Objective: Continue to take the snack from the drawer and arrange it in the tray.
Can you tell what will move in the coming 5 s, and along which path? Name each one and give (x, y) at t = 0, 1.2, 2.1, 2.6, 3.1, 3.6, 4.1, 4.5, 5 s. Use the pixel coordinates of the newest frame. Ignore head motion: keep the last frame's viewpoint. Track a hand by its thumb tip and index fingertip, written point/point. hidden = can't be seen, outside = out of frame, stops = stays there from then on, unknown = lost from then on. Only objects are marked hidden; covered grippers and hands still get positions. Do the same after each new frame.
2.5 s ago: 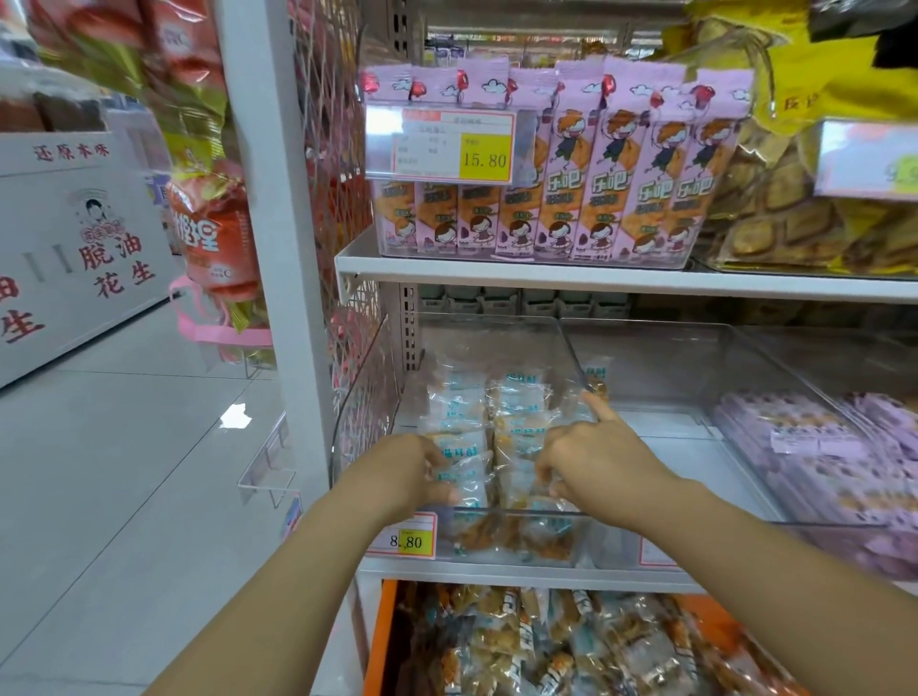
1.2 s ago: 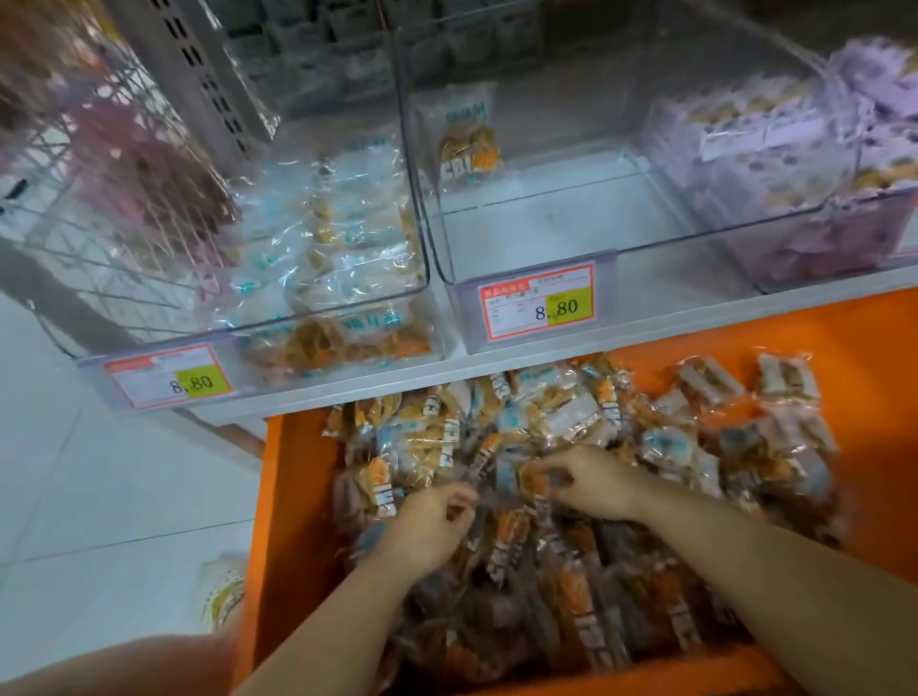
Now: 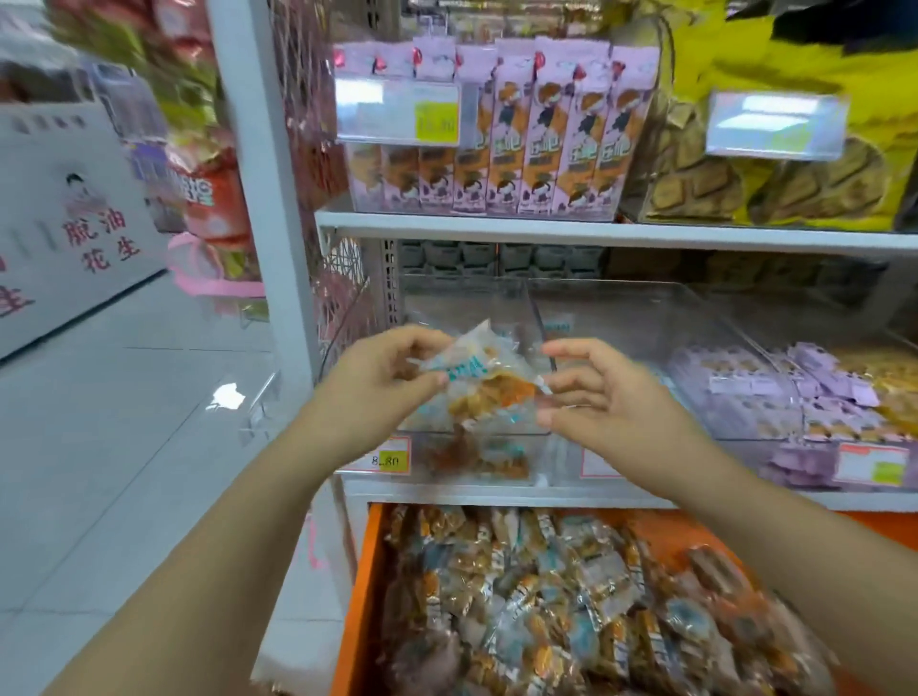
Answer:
clear snack packet with teal label: (485, 380) (439, 427) (442, 431) (429, 426) (432, 431) (431, 427) (429, 425) (440, 448) (440, 448)
left hand: (446, 377)/(461, 354) (414, 415)/(435, 405) (433, 409)/(445, 410) (400, 395)/(402, 415) (414, 415)/(405, 433) (410, 413)/(411, 397) (404, 417)/(409, 403) (436, 415)/(446, 401) (444, 422)/(457, 407)
right hand: (529, 412)/(533, 357) (458, 411)/(435, 399) (525, 410)/(506, 425) (444, 416)/(438, 417) (445, 423)/(436, 427) (447, 423)/(440, 399) (447, 410)/(443, 403) (492, 443)/(478, 434) (505, 466)/(489, 445)

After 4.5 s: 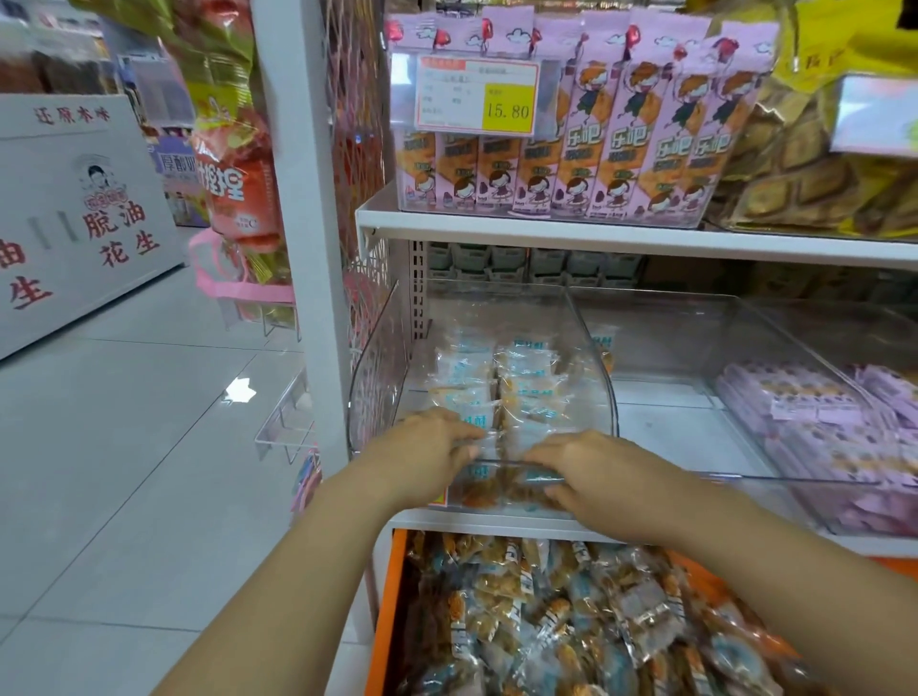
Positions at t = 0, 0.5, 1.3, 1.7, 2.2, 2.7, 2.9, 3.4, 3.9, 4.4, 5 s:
bunch of clear snack packets: hidden hidden (617, 661) (606, 669) (608, 686) (626, 683) (661, 664) (737, 573) (614, 348) (572, 335) (523, 370)
left hand: (477, 441)/(485, 424) (491, 453)/(505, 435) outside/(563, 632) (597, 693)/(563, 644) (602, 690)/(559, 644) outside/(604, 649) outside/(634, 610) (801, 649)/(742, 538) (618, 381)/(623, 325) (553, 363)/(537, 307) (486, 369)/(457, 356)
right hand: (542, 476)/(522, 464) (563, 509)/(542, 481) (661, 671)/(652, 593) (626, 668)/(625, 604) (618, 694)/(629, 631) outside/(628, 613) (660, 684)/(659, 576) (747, 584)/(745, 436) (623, 364)/(662, 275) (570, 343)/(626, 261) (546, 390)/(567, 307)

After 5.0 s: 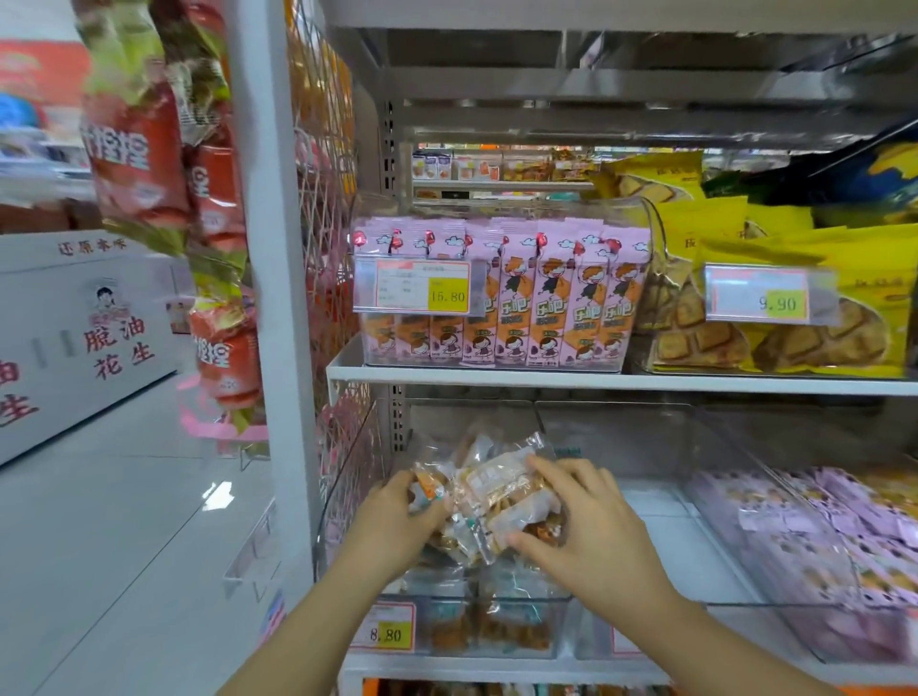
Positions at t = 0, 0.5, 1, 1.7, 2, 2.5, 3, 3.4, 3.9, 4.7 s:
clear snack packet with teal label: hidden hidden (409, 499) (371, 525) (333, 520) (349, 524) (375, 518) (396, 507) (362, 493) (307, 484)
clear snack packet with teal label: hidden hidden hidden hidden (443, 522) (425, 515) (440, 496) (442, 537) (399, 488) (341, 478)
left hand: (452, 497)/(426, 481) (428, 528)/(410, 496) (403, 513)/(418, 479) (354, 501)/(365, 486) (318, 498)/(317, 485) (334, 495)/(347, 486) (406, 487)/(414, 477) (428, 534)/(415, 466) (401, 510)/(389, 459) (331, 499)/(309, 446)
right hand: (502, 524)/(519, 440) (506, 497)/(530, 417) (427, 505)/(430, 478) (427, 444)/(411, 456) (455, 534)/(441, 490) (462, 491)/(430, 486) (485, 480)/(481, 454) (437, 547)/(441, 507) (399, 496)/(418, 497) (457, 547)/(431, 534)

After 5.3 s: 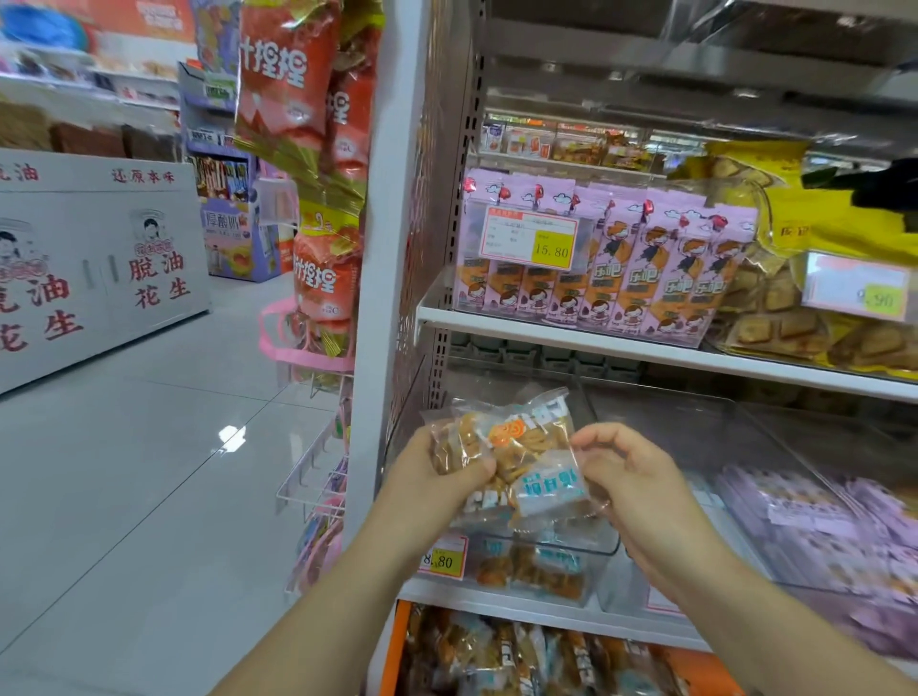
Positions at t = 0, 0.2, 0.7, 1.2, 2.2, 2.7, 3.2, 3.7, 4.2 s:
clear snack packet with teal label: (456, 452) (458, 459) (462, 444) (467, 463) (460, 404) (449, 384) (446, 410) (439, 427) (439, 434)
clear snack packet with teal label: (473, 462) (479, 480) hidden hidden (460, 404) (449, 384) (446, 414) (439, 431) (439, 438)
clear snack packet with teal label: (536, 462) (527, 444) (511, 470) (514, 485) (463, 410) (450, 389) (447, 419) (440, 435) (439, 441)
left hand: (495, 457)/(471, 426) (502, 460)/(481, 435) (509, 469)/(500, 411) (502, 497)/(503, 436) (394, 411)/(395, 388) (385, 445)/(371, 441) (382, 446)/(365, 458) stops
right hand: (578, 461)/(564, 447) (545, 455)/(549, 432) (528, 445)/(507, 427) (505, 462)/(493, 429) (462, 420)/(483, 364) (450, 392)/(472, 373) (448, 408)/(445, 383) (439, 435)/(437, 401) (458, 415)/(437, 398)

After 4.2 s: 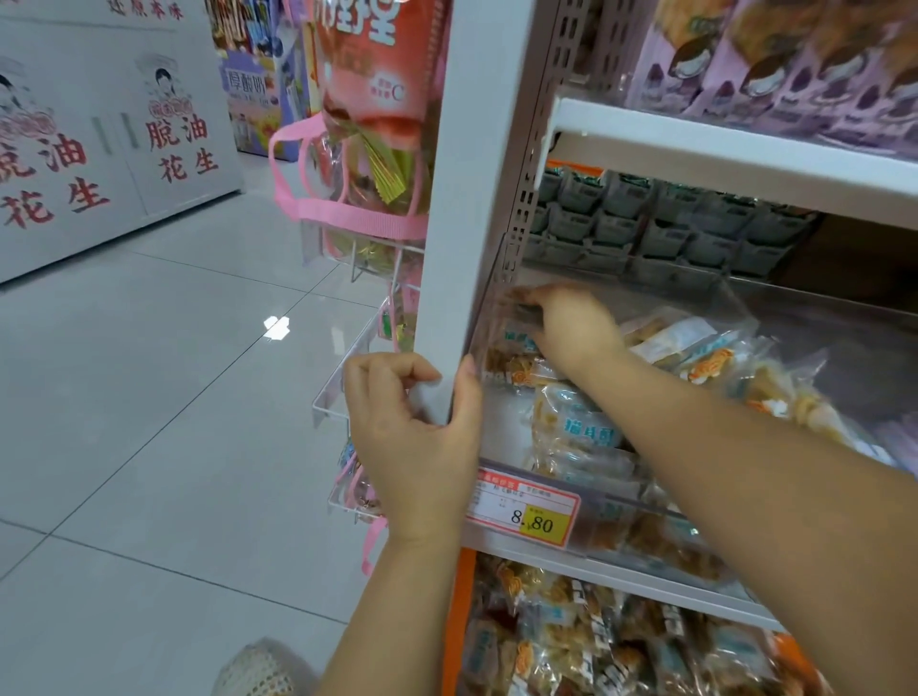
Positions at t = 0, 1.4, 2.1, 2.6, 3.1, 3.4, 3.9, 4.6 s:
clear snack packet with teal label: (516, 344) (516, 336) (518, 335) (548, 342) stops
clear snack packet with teal label: (516, 349) (516, 340) (518, 341) (550, 347) stops
clear snack packet with teal label: (518, 353) (518, 344) (520, 344) (552, 351) stops
clear snack packet with teal label: (775, 390) (775, 390) (775, 390) (775, 390) (775, 390) (775, 390) (809, 482) (641, 419)
clear snack packet with teal label: (829, 419) (829, 419) (829, 419) (829, 419) (829, 419) (837, 451) outside (713, 484)
left hand: (466, 362)/(436, 379) (464, 365)/(434, 378) (463, 363)/(433, 378) (500, 410)/(502, 387) (554, 474)/(556, 465) (550, 463)/(550, 473) (854, 477)/(854, 441) (600, 437)/(670, 412)
right hand: (546, 321)/(516, 297) (526, 333)/(537, 300) (539, 337)/(509, 301) (640, 521)/(602, 478) (735, 532)/(662, 498) (841, 486)/(859, 423) outside (732, 552)/(730, 480)

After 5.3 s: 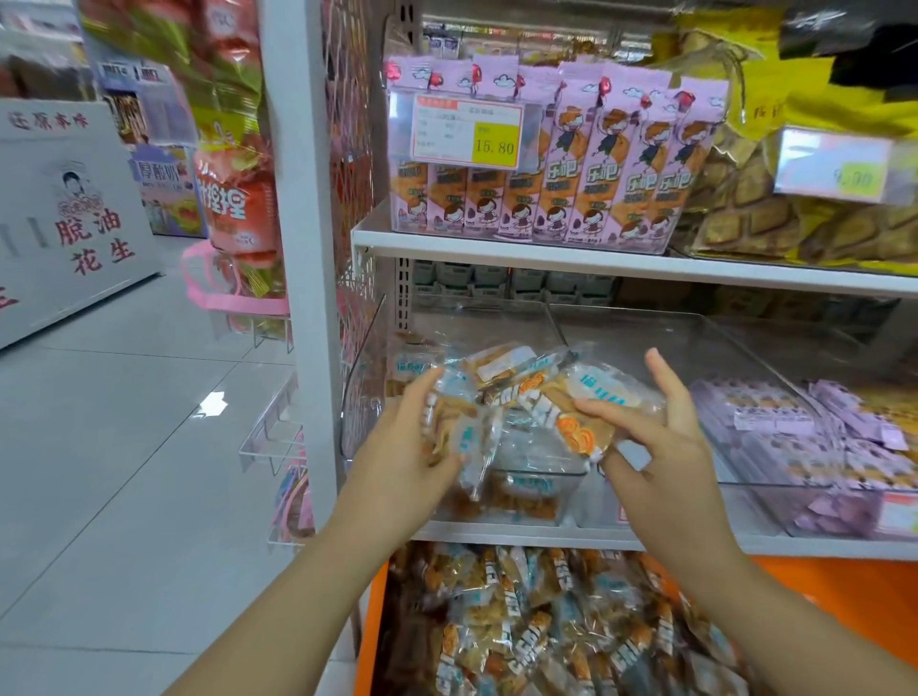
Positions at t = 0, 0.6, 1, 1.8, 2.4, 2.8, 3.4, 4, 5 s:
clear snack packet with teal label: (462, 438) (405, 426) (429, 415) (412, 384) (401, 389) (397, 393) (397, 402) (396, 405) hidden
clear snack packet with teal label: (588, 405) (448, 418) (471, 421) (417, 388) (403, 394) (400, 397) (399, 406) (397, 411) hidden
clear snack packet with teal label: (528, 376) (528, 376) (528, 376) (528, 376) (528, 376) (528, 376) (528, 376) (511, 398) (395, 396)
left hand: (469, 450)/(452, 359) (451, 416)/(406, 381) (469, 424)/(418, 336) (362, 434)/(367, 438) (355, 440)/(360, 454) (363, 442)/(366, 455) (369, 449)/(368, 456) (364, 446)/(361, 457) (384, 384)/(384, 376)
right hand: (591, 438)/(568, 406) (469, 465)/(442, 403) (475, 432)/(469, 377) (409, 386)/(405, 351) (405, 396)/(389, 353) (404, 384)/(395, 347) (393, 382)/(397, 362) (539, 402)/(520, 388) (502, 387)/(492, 334)

